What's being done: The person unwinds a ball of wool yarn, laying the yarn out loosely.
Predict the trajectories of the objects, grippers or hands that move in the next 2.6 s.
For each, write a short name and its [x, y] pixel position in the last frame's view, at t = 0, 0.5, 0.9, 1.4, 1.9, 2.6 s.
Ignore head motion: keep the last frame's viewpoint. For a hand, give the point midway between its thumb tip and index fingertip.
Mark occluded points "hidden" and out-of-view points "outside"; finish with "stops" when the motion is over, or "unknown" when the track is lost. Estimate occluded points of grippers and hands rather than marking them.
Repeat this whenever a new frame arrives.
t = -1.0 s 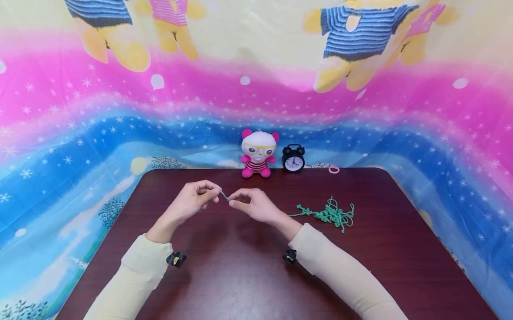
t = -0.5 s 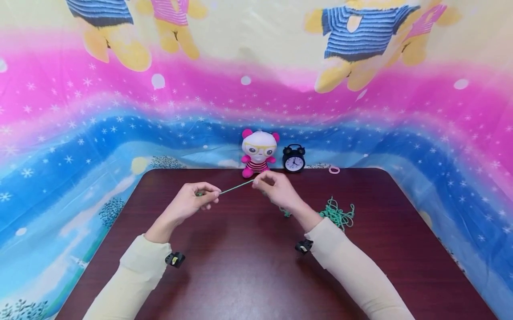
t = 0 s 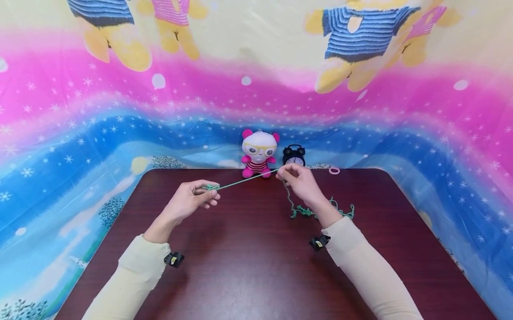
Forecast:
green wool yarn: [306, 212] [310, 214] [321, 215] [327, 214] stops
left hand: [220, 191] [216, 188] [215, 193] [213, 195] [212, 196] [214, 205]
right hand: [281, 172] [291, 169] [305, 166] [320, 161] [336, 158] [349, 158]

